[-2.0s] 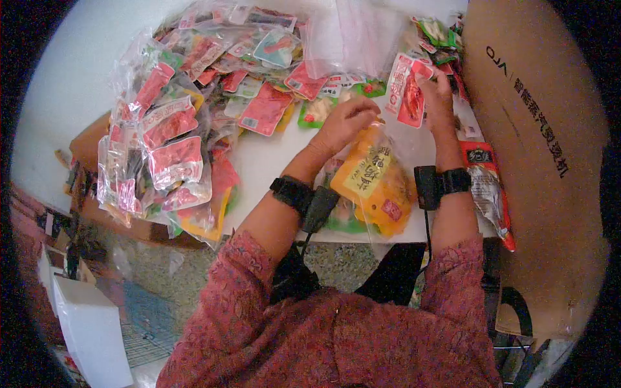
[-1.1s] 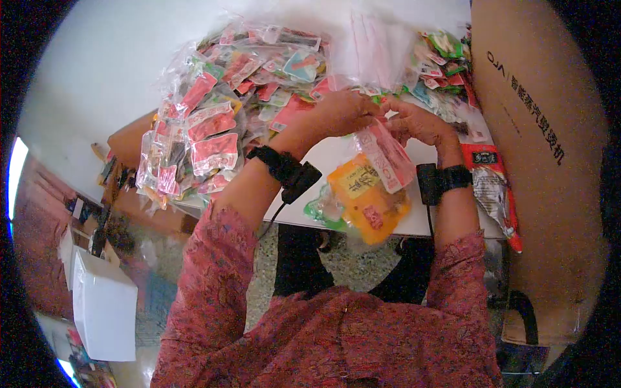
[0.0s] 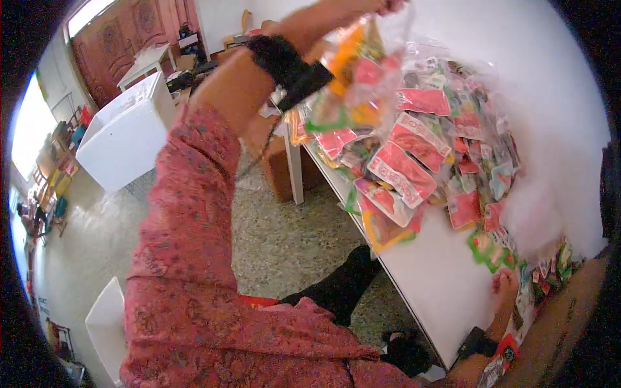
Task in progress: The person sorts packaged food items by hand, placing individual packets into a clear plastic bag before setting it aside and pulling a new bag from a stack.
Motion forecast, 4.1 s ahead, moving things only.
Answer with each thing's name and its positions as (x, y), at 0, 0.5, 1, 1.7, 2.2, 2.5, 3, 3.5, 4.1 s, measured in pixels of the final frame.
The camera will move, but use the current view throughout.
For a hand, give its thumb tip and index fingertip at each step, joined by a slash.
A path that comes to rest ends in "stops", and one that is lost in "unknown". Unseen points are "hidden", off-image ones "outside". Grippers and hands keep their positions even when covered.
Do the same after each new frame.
red and white snack packet: (374, 74) (329, 41) (337, 69) hidden hidden hidden hidden hidden hidden
clear bag filled with snack packets: (356, 80) (326, 33) (342, 66) (346, 68) hidden hidden hidden hidden hidden
bundle of small clear zip bags: (532, 215) (532, 215) (532, 215) (532, 215) (532, 215) (532, 215) (538, 217) (533, 216) (532, 237)
left hand: outside/(403, 2) outside (344, 51)/(347, 48) (331, 41)/(329, 36) (522, 217)/(515, 214) (512, 215)/(514, 212) (535, 259)/(540, 230) (538, 223)/(533, 223) (525, 240)/(524, 244)
right hand: (504, 274)/(502, 272) (501, 274)/(499, 274) (501, 271)/(499, 272) (502, 271)/(500, 273) (500, 275)/(497, 272) (499, 273)/(495, 272) (498, 272)/(495, 272) (500, 273)/(497, 273) (529, 276)/(523, 266)

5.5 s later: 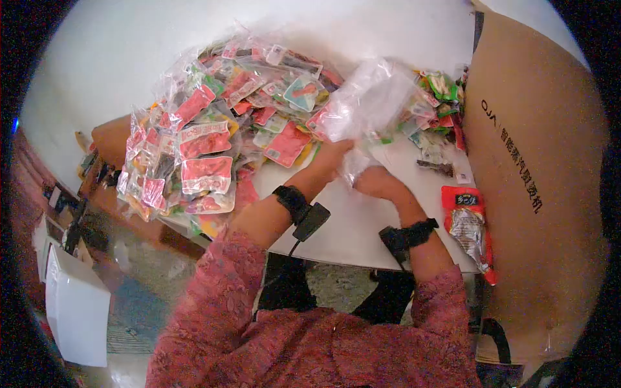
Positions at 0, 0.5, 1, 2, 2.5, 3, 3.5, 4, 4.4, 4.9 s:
bundle of small clear zip bags: (367, 112) (371, 160) (370, 156) (366, 153) (362, 153) (360, 150) (357, 141) (340, 131) (370, 138) (349, 149)
stack of large clear plastic bags: hidden hidden hidden (371, 82) (354, 80) (443, 62) (475, 104) (398, 44) (345, 90) (345, 90)
left hand: (352, 142)/(354, 135) (363, 162)/(369, 151) (357, 151)/(363, 145) (349, 143)/(352, 139) (347, 142)/(350, 140) (352, 149)/(351, 136) (346, 140)/(352, 135) (322, 128)/(342, 124) (348, 141)/(366, 136) (351, 200)/(363, 181)
right hand: (354, 175)/(349, 158) (400, 138)/(398, 136) (380, 94)/(384, 98) (357, 77)/(373, 83) (336, 85)/(345, 81) (428, 59)/(425, 58) (469, 98)/(464, 93) (385, 42)/(388, 51) (368, 140)/(374, 131) (355, 203)/(361, 170)

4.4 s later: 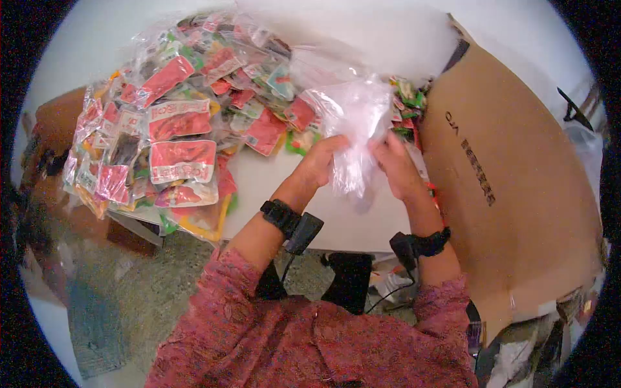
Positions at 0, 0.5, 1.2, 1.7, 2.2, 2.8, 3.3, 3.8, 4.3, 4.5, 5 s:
bundle of small clear zip bags: (354, 134) (343, 155) (326, 245) (373, 242) (332, 237) (338, 229) (338, 238) (395, 248) (388, 273) (373, 273) (296, 235)
clear bag with red printing: hidden hidden hidden hidden hidden hidden (593, 159) (593, 159) (590, 147) (593, 136) (357, 178)
left hand: (350, 138)/(361, 134) (367, 193)/(368, 176) (325, 288)/(329, 258) (324, 266)/(318, 230) (351, 263)/(346, 242) (323, 226)/(329, 214) (348, 238)/(353, 221) (422, 256)/(418, 240) (415, 269)/(410, 258) (399, 268)/(398, 258) (297, 206)/(318, 202)
right hand: (372, 140)/(370, 131) (366, 196)/(376, 168) (324, 282)/(325, 260) (387, 246)/(385, 236) (341, 253)/(346, 238) (372, 248)/(397, 223) (336, 262)/(330, 245) (381, 268)/(384, 246) (597, 162)/(595, 159) (591, 150)/(588, 145) (324, 210)/(323, 191)

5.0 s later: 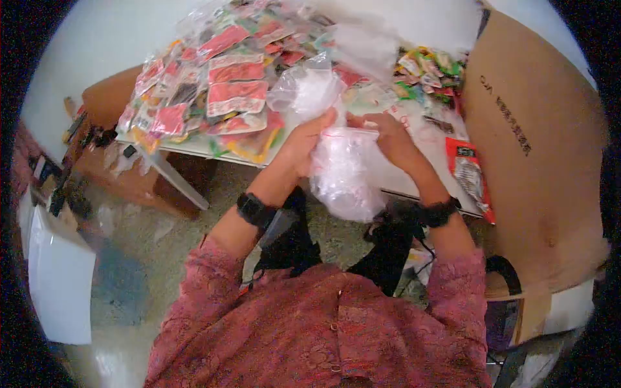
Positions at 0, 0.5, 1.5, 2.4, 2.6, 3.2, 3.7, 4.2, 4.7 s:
bundle of small clear zip bags: (333, 144) (452, 190) (467, 199) (486, 162) (455, 161) (411, 197) (412, 219) (394, 192) (393, 157)
clear bag with red printing: (393, 112) (410, 118) (410, 118) (380, 130) (386, 147) (393, 181) (400, 145) (406, 125) (401, 127)
left hand: (333, 109)/(354, 116) (414, 181)/(417, 167) (380, 94)/(381, 72) (406, 113)/(406, 113) (413, 130)/(417, 129) (414, 166)/(423, 162) (420, 226)/(441, 225) (415, 187)/(416, 173) (425, 198)/(430, 185)
right hand: (363, 140)/(363, 125) (454, 201)/(452, 201) (467, 212)/(461, 201) (483, 180)/(490, 167) (462, 183)/(461, 158) (430, 211)/(436, 181) (421, 226)/(416, 203) (402, 182)/(395, 175) (411, 174)/(405, 167)

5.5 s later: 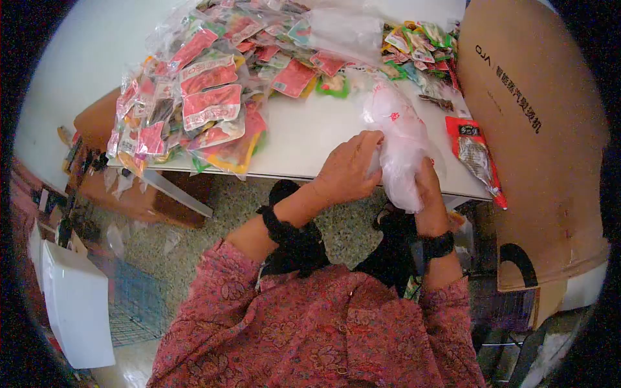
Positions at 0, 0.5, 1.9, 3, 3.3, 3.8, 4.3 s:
bundle of small clear zip bags: (398, 147) (397, 149) (394, 134) (396, 117) (395, 121) (391, 122) (431, 110)
clear bag with red printing: (394, 121) (398, 120) (395, 135) (399, 124) (398, 127) (395, 126) (435, 115)
left hand: (375, 171)/(380, 139) (380, 166)/(374, 158) (365, 133)/(357, 107) (363, 136)/(371, 116) (363, 137)/(370, 118) (359, 138)/(366, 118) (333, 84)/(337, 75)
right hand: (418, 155)/(403, 147) (392, 135)/(397, 113) (391, 160)/(390, 152) (396, 136)/(394, 123) (407, 155)/(402, 145) (396, 188)/(392, 146) (466, 107)/(467, 98)

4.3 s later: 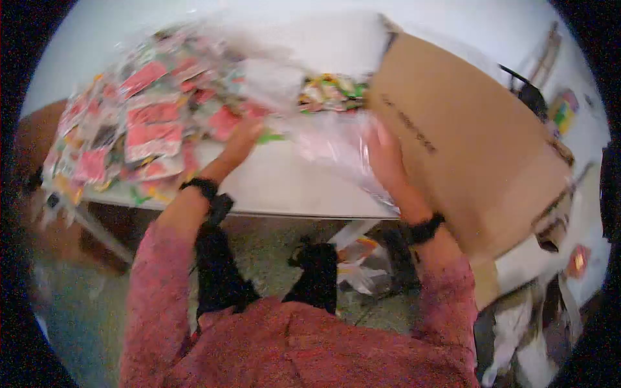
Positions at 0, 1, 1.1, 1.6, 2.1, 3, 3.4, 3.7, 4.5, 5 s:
single clear plastic bag: hidden hidden hidden hidden (273, 83) (280, 78) (315, 110) (303, 126) (285, 145) (273, 166)
single clear plastic bag: hidden hidden hidden hidden hidden hidden hidden hidden (276, 118) (252, 83)
left hand: (260, 130)/(263, 122) (309, 163)/(303, 165) (307, 162)/(302, 162) (302, 136)/(305, 135) (287, 121)/(289, 121) (290, 109)/(293, 113) (265, 104)/(292, 110) (259, 100)/(286, 103) (284, 96)/(289, 97) (248, 62)/(249, 55)
right hand: (369, 146)/(371, 139) (457, 97)/(464, 79) (359, 111)/(363, 96) (305, 138)/(306, 125) (284, 107)/(287, 105) (304, 86)/(299, 88) (361, 100)/(352, 90) (338, 121)/(337, 122) (316, 147)/(313, 153) (314, 147)/(313, 148)

